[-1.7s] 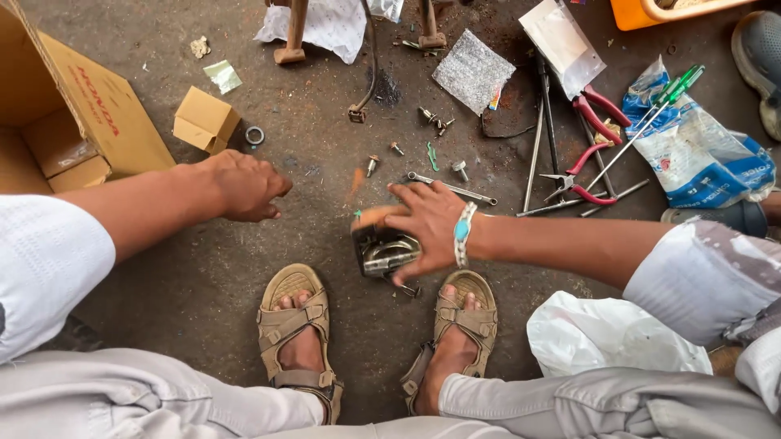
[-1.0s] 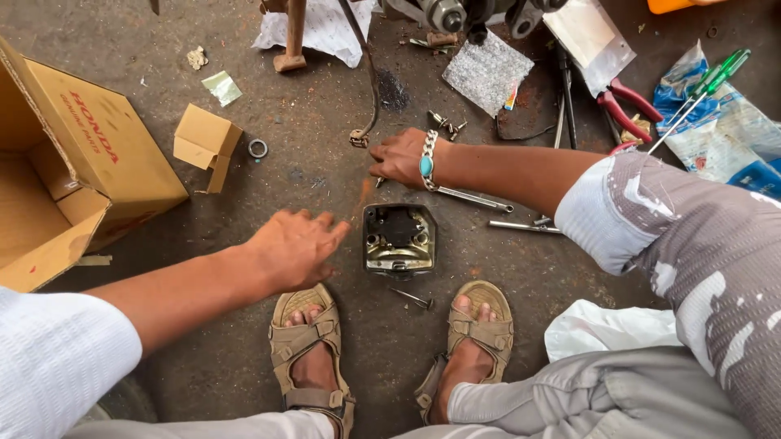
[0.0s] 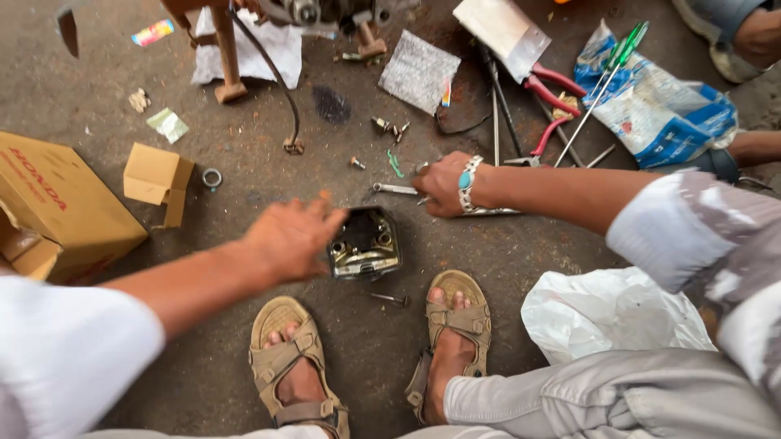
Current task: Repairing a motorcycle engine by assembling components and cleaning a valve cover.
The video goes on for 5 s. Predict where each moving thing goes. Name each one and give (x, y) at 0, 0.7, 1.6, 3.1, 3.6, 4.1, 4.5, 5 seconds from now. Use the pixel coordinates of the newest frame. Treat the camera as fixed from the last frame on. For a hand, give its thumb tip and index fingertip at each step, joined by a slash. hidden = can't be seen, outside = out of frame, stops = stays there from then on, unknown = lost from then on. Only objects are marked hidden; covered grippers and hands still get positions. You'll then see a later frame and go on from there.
metal valve cover: (364, 243) (388, 248) (362, 198) (237, 290) stops
olive green rag: hidden hidden hidden outside outside outside (158, 242) (191, 181)
short shouldered bolt: (422, 200) (419, 179) hidden hidden hidden (292, 155) stops
left hand: (322, 276)/(341, 209) (372, 293)/(402, 209) (372, 226)/(370, 162) outside outside outside (121, 154)/(66, 158) (306, 277)/(299, 288)
right hand: (432, 204)/(429, 188) (412, 190)/(414, 173) (562, 348)/(571, 339) unknown

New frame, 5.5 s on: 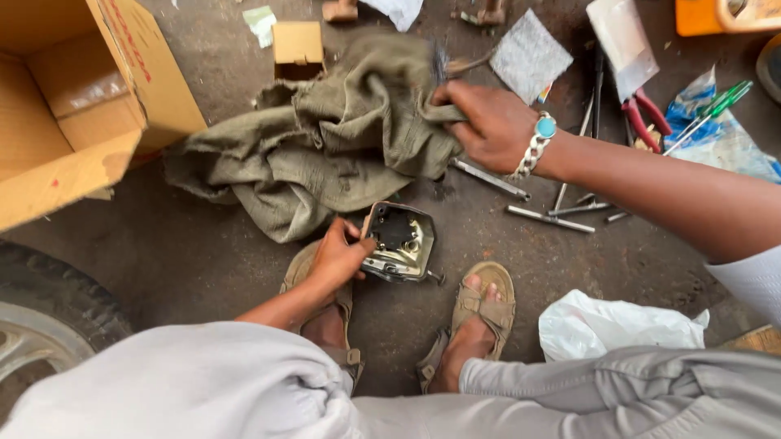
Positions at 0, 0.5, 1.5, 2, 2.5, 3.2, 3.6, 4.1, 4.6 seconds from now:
metal valve cover: (398, 241) (391, 260) (385, 256) (383, 268) (397, 268) (382, 251) (375, 231) (359, 217) (362, 236)
olive green rag: (323, 140) (322, 161) (315, 161) (326, 171) (332, 167) (378, 141) (326, 153) (313, 149) (313, 148)
left hand: (371, 240)/(356, 234) (361, 246)/(372, 228) (360, 247)/(368, 225) (365, 261)/(362, 222) (373, 260)/(373, 240) (348, 257)/(358, 234) (321, 213)/(358, 203) (308, 199)/(387, 211) (322, 203)/(390, 216)
right hand: (447, 132)/(432, 110) (424, 239)/(391, 229) (409, 248)/(374, 237) (414, 275)/(380, 267) (431, 271)/(391, 265) (490, 126)/(477, 112) (412, 203)/(397, 193) (398, 211)/(381, 189) (398, 217)/(369, 202)

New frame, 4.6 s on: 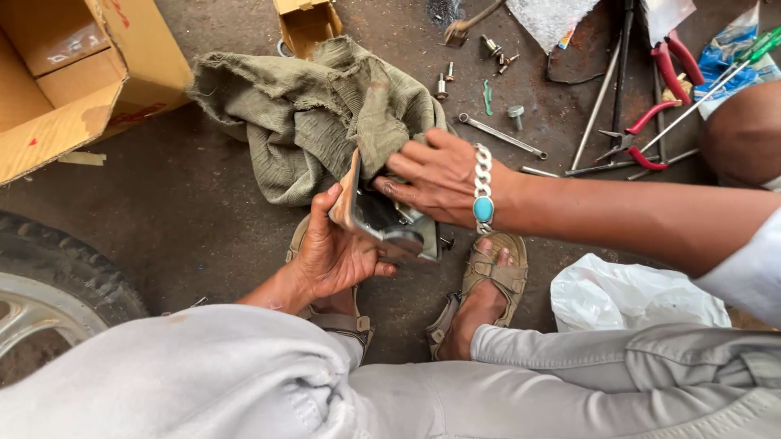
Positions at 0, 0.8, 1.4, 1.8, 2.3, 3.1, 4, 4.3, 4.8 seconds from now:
metal valve cover: (378, 217) (384, 214) (390, 222) (356, 178) (357, 182) (360, 169) (340, 167) (345, 170) (319, 150)
olive green rag: (320, 116) (355, 127) (346, 125) (367, 113) (339, 110) (348, 97) (348, 108) (383, 117) (396, 124)
left hand: (331, 179)/(404, 192) (348, 195)/(394, 188) (358, 202)/(389, 190) (308, 162)/(369, 159) (326, 168)/(382, 176) (310, 155)/(371, 159) (304, 153)/(356, 149) (335, 209)/(328, 125) (321, 181)/(298, 118)
right hand: (413, 194)/(381, 177) (472, 213)/(449, 224) (447, 228)/(417, 216) (461, 192)/(426, 183) (405, 202)/(395, 169) (435, 140)/(426, 127) (447, 185)/(396, 164) (504, 144)/(459, 131) (495, 127)/(465, 111)

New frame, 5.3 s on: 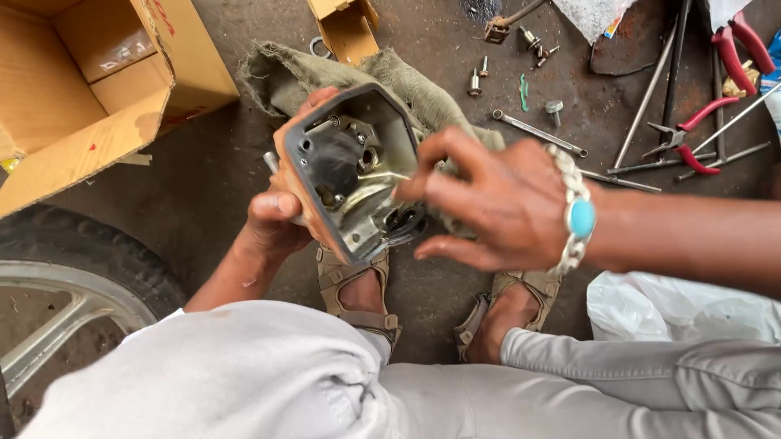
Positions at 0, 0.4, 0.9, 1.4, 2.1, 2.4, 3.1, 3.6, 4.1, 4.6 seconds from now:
metal valve cover: (350, 171) (345, 173) (349, 129) (356, 134) (329, 116) (331, 116) (346, 126) (348, 120) (375, 119) (351, 102)
olive green rag: (354, 79) (354, 79) (354, 79) (354, 79) (402, 134) (374, 99) (382, 138) (384, 145) (419, 164) (417, 154)
left hand: (295, 197)/(338, 94) (293, 221)/(324, 87) (293, 143)/(349, 87) (303, 119)/(376, 118) (312, 126)/(298, 89) (313, 127)/(294, 91) (371, 152)/(316, 97) (382, 151)/(312, 88) (375, 140)/(335, 89) (323, 103)/(347, 85)
right hand: (430, 260)/(414, 195) (441, 237)/(419, 220) (428, 175)/(412, 149) (435, 171)/(419, 141) (419, 157)/(410, 112) (397, 156)/(399, 119) (406, 179)/(379, 108) (438, 163)/(406, 138) (481, 266)/(446, 262) (471, 237)/(455, 221)

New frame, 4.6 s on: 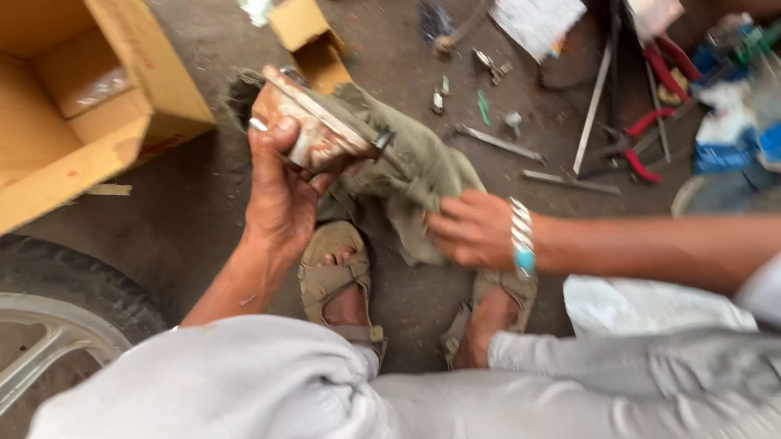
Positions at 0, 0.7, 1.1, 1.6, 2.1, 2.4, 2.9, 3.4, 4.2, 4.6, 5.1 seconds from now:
metal valve cover: (320, 122) (315, 153) (320, 198) (356, 212) (368, 188) (359, 191) (354, 202) (356, 215) (374, 237) (396, 233) (377, 250)
olive green rag: (390, 165) (380, 153) (374, 129) (356, 118) (347, 118) (357, 115) (343, 107) (337, 119) (348, 134) (345, 134) (362, 139)
left hand: (291, 125)/(317, 106) (263, 154)/(306, 147) (259, 174)/(332, 160) (300, 160)/(348, 160) (318, 163)/(341, 165) (295, 152)/(345, 156) (297, 143)/(369, 158) (324, 156)/(382, 175) (336, 164)/(387, 174) (359, 176)/(398, 199) (343, 169)/(379, 177)
right hand: (450, 238)/(433, 224) (447, 249)/(432, 237) (464, 182)/(458, 147) (422, 195)/(410, 155) (431, 155)/(409, 141) (417, 178)/(396, 148) (422, 172)/(398, 125) (388, 232)/(364, 204) (400, 244)/(384, 215) (411, 163)/(404, 153) (410, 236)/(392, 207)

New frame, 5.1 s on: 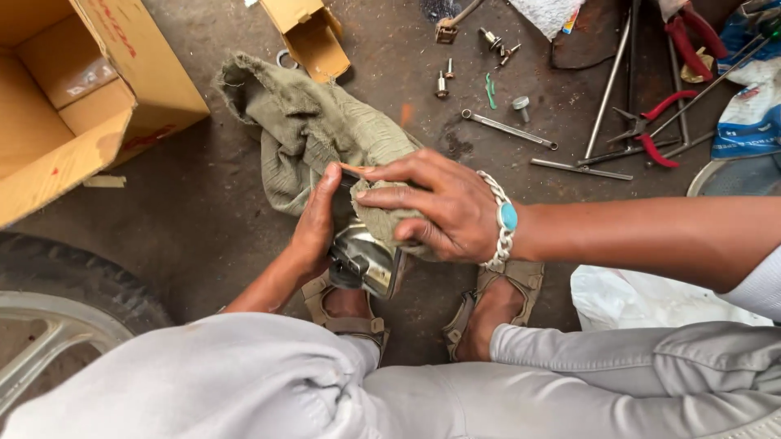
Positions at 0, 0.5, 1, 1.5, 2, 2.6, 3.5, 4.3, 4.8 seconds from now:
metal valve cover: (369, 244) (366, 240) (392, 247) (387, 257) (363, 242) (344, 203) (310, 191) (297, 193) (306, 203)
olive green rag: (323, 134) (318, 135) (332, 130) (336, 136) (339, 145) (361, 126) (368, 125) (392, 158) (350, 143)
left hand: (328, 162)/(369, 168) (326, 169)/(363, 183) (387, 211)/(387, 205) (385, 216)/(387, 198) (349, 212)/(353, 195) (373, 216)/(330, 159) (339, 195)/(298, 155) (212, 162)/(281, 148) (237, 162)/(307, 162)
right hand: (391, 232)/(373, 201) (380, 166)/(377, 155) (410, 144)/(409, 137) (409, 219)/(378, 193) (477, 227)/(458, 220) (371, 188)/(367, 174) (337, 163)/(337, 156) (449, 179)/(456, 134) (363, 150)/(357, 113)

